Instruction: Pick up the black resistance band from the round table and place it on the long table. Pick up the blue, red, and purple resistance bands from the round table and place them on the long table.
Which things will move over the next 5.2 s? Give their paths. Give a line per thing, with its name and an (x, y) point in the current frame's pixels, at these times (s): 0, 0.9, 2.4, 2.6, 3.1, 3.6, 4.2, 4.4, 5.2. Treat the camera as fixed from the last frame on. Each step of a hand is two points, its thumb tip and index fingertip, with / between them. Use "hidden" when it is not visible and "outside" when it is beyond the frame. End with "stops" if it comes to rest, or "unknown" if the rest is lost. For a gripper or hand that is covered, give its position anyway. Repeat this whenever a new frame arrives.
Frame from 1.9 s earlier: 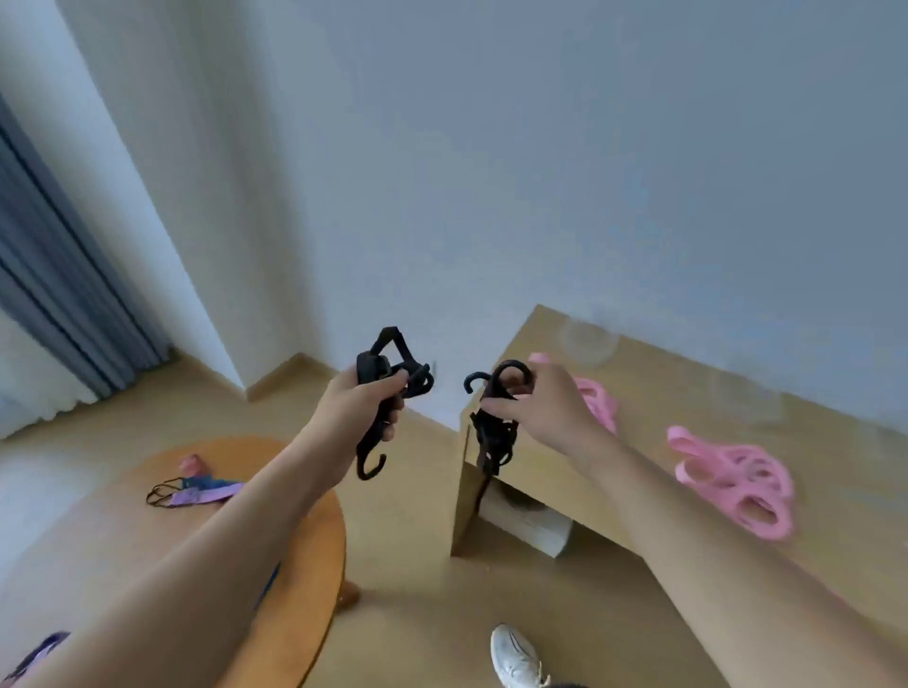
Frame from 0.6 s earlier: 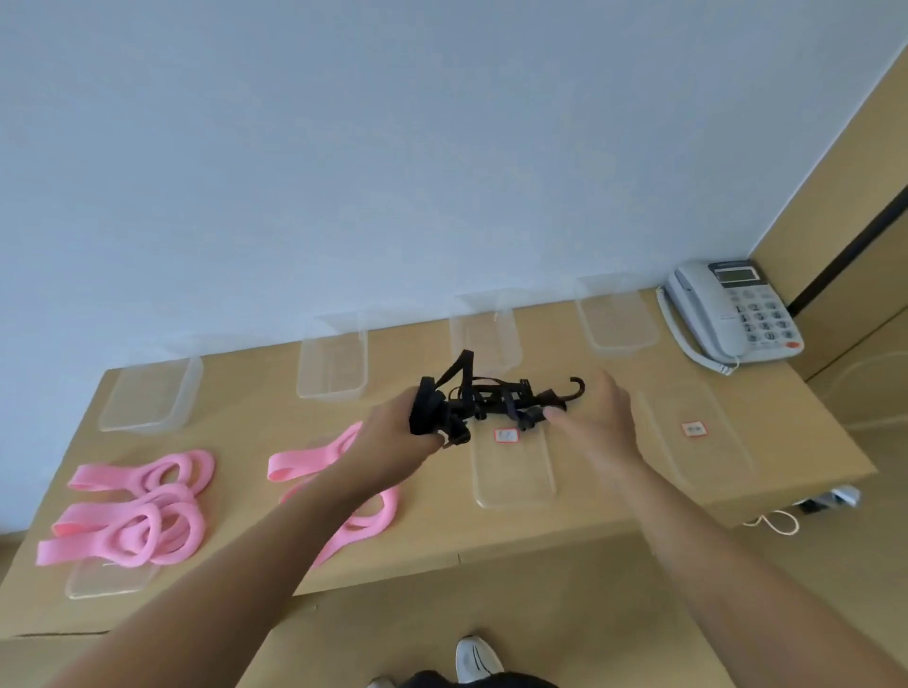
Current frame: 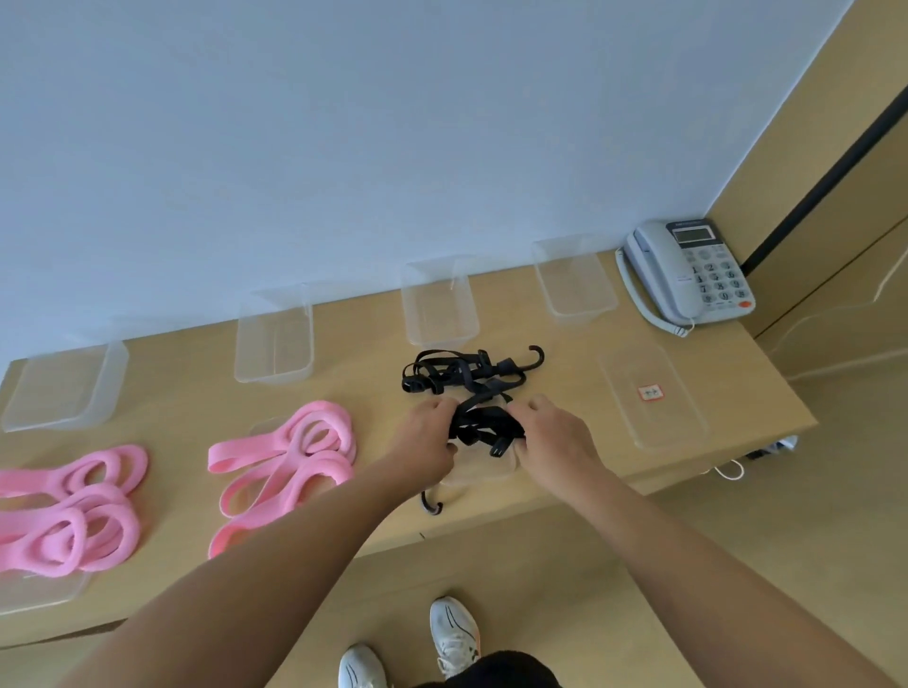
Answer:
left hand: (451, 448)/(459, 417) (461, 483)/(456, 408) outside outside outside outside unknown
right hand: (521, 435)/(506, 411) (519, 436)/(530, 422) outside outside outside outside unknown

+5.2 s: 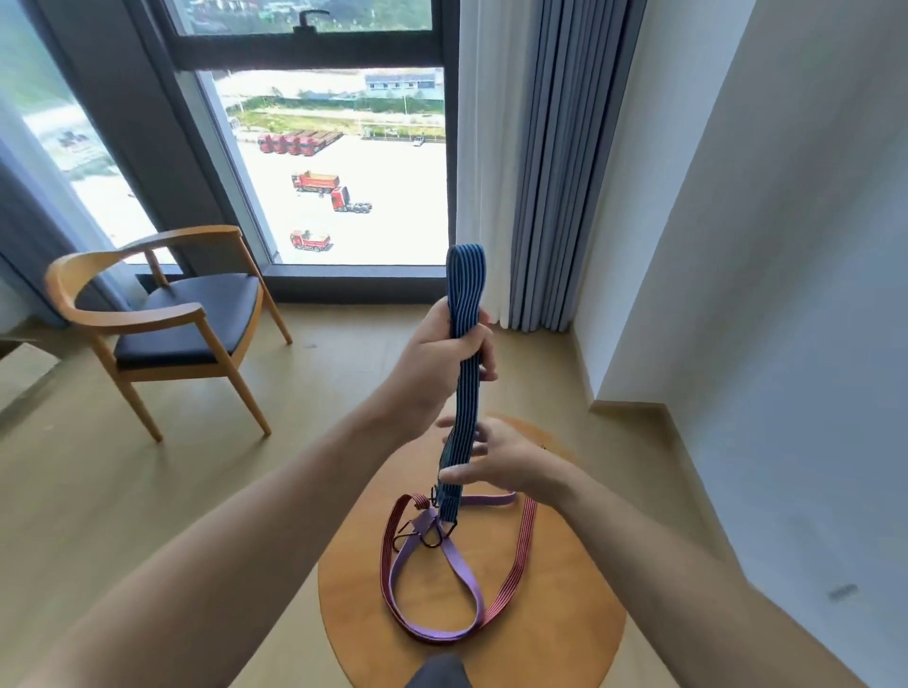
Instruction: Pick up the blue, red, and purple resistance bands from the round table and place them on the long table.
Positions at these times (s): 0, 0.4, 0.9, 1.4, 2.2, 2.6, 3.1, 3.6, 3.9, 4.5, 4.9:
blue striped resistance band: (467, 376) (415, 405) (399, 484) (393, 481) (400, 558) (408, 585) (407, 598) (446, 509) (436, 548) (358, 641) (352, 630)
red striped resistance band: (499, 603) (499, 603) (499, 603) (499, 603) (499, 603) (499, 603) (499, 603) (491, 614) (486, 621) (476, 635) (472, 622)
left hand: (476, 333)/(485, 327) (407, 357)/(413, 345) (379, 425)/(384, 417) (365, 409)/(358, 405) (390, 490)/(382, 483) (386, 503)/(397, 519) (388, 501)/(398, 520) (447, 474)/(458, 489) (464, 492)/(459, 531) (364, 558)/(363, 585) (373, 570)/(358, 580)
right hand: (440, 481)/(436, 434) (454, 509)/(455, 514) (489, 569)/(501, 569) (496, 573)/(493, 585) (476, 612)/(485, 566) (480, 586)/(483, 585) (488, 616)/(489, 604) (464, 531)/(455, 502) (444, 520)/(453, 492) (442, 589)/(462, 572) (458, 544)/(453, 535)

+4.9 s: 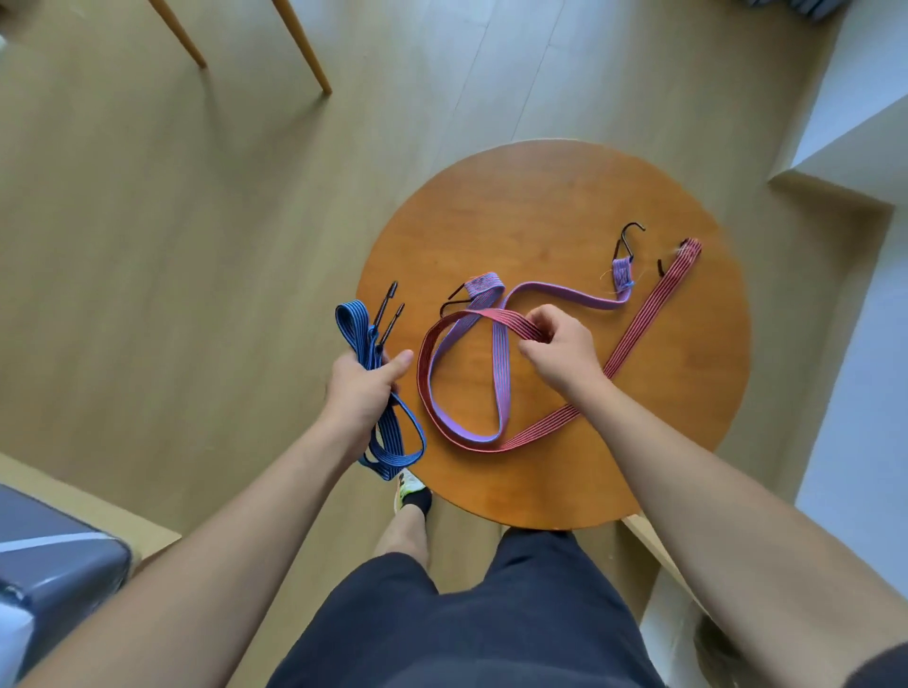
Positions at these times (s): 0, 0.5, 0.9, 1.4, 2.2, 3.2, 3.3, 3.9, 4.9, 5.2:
blue striped resistance band: (377, 397) (445, 388) (482, 358) (511, 344) (613, 365) hidden hidden hidden outside outside
red striped resistance band: (514, 441) (516, 468) (548, 463) (584, 460) (873, 328) hidden hidden hidden outside outside
left hand: (408, 354)/(389, 360) (498, 375)/(482, 367) (528, 319)/(526, 324) (544, 301)/(545, 297) (822, 403)/(785, 337) unknown
right hand: (525, 348)/(522, 336) (569, 377)/(561, 351) (655, 294)/(665, 292) (668, 274)/(680, 270) (878, 322)/(851, 279) unknown

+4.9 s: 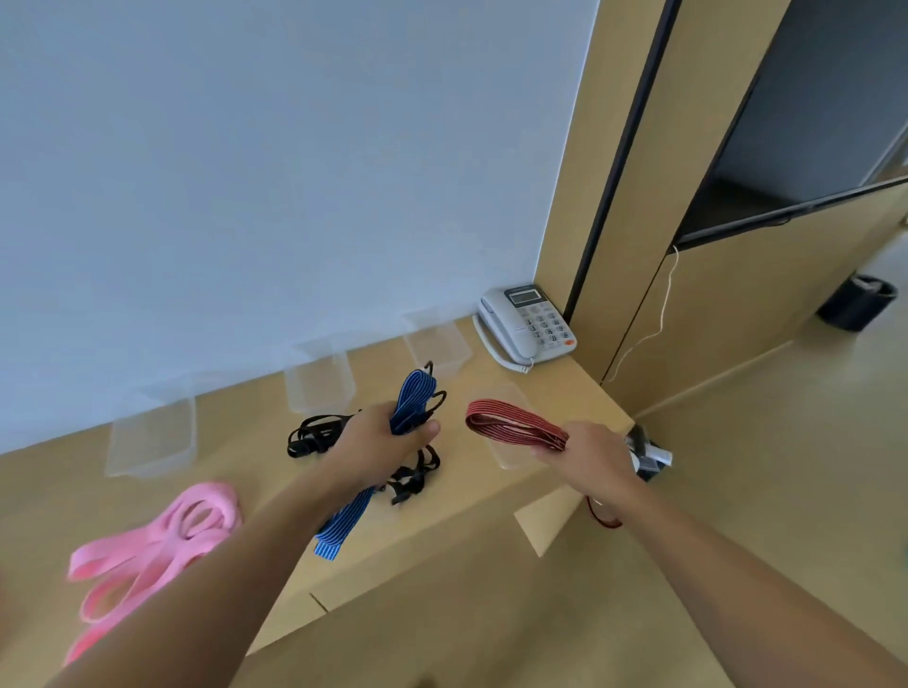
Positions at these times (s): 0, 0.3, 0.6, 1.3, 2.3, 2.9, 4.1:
blue striped resistance band: (377, 457) (406, 436) (455, 437) (525, 404) hidden hidden hidden
red striped resistance band: (522, 426) (493, 396) (485, 392) (489, 386) stops
left hand: (434, 419)/(415, 435) (463, 430)/(442, 428) (508, 429)/(488, 427) (566, 426)/(541, 387) outside unknown
right hand: (530, 443)/(555, 461) (513, 401)/(523, 397) (499, 405)/(499, 372) (578, 377)/(576, 358) outside outside unknown

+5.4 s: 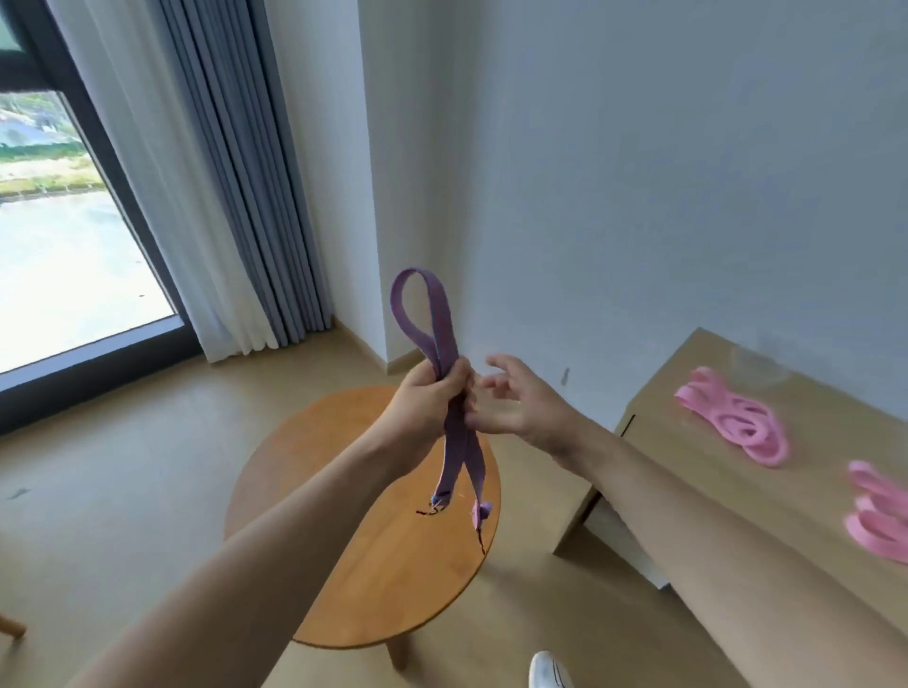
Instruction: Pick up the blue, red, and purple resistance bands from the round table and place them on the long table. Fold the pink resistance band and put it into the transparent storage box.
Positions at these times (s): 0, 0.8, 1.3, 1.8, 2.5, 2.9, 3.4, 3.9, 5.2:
purple resistance band: (453, 397) (661, 542) (888, 645) outside outside outside outside outside hidden
pink figure-eight resistance band: (733, 417) (733, 417) (733, 417) (733, 417) (733, 417) (733, 417) (733, 417) (733, 417) (748, 365)
left hand: (464, 366)/(468, 382) (744, 501)/(721, 521) outside outside outside outside outside (901, 528)/(860, 485) (770, 336)/(774, 340)
right hand: (460, 420)/(477, 363) (775, 579)/(798, 579) outside outside outside outside outside outside (810, 301)/(807, 305)

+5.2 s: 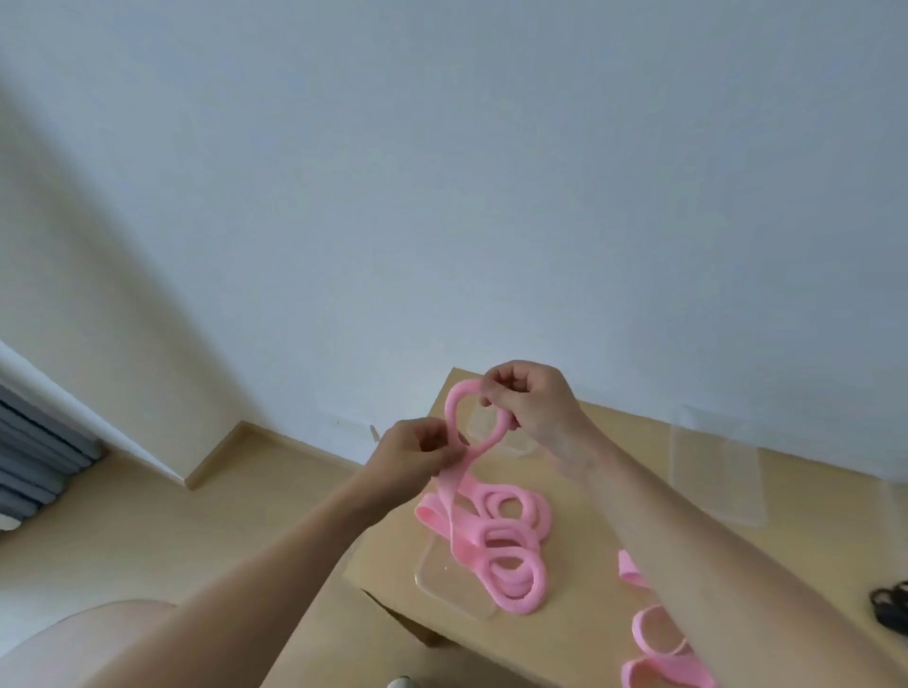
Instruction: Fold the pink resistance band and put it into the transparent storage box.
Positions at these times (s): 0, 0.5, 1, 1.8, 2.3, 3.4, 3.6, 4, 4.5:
pink figure-eight resistance band: (457, 479) (508, 377) (516, 364) (531, 371) (530, 372) (527, 373) (531, 375) (535, 372) (547, 377)
left hand: (456, 447)/(464, 450) (507, 322)/(533, 321) (513, 298)/(533, 278) (532, 303)/(558, 322) (521, 338)/(548, 316) (536, 335)/(533, 284) (541, 338)/(534, 279) (541, 342)/(531, 306) (552, 331)/(570, 351)
right hand: (484, 384)/(482, 392) (514, 295)/(524, 296) (528, 293)/(522, 259) (561, 317)/(564, 337) (541, 309)/(545, 295) (551, 329)/(541, 324) (577, 317)/(574, 290) (568, 337)/(560, 323) (564, 341)/(566, 324)

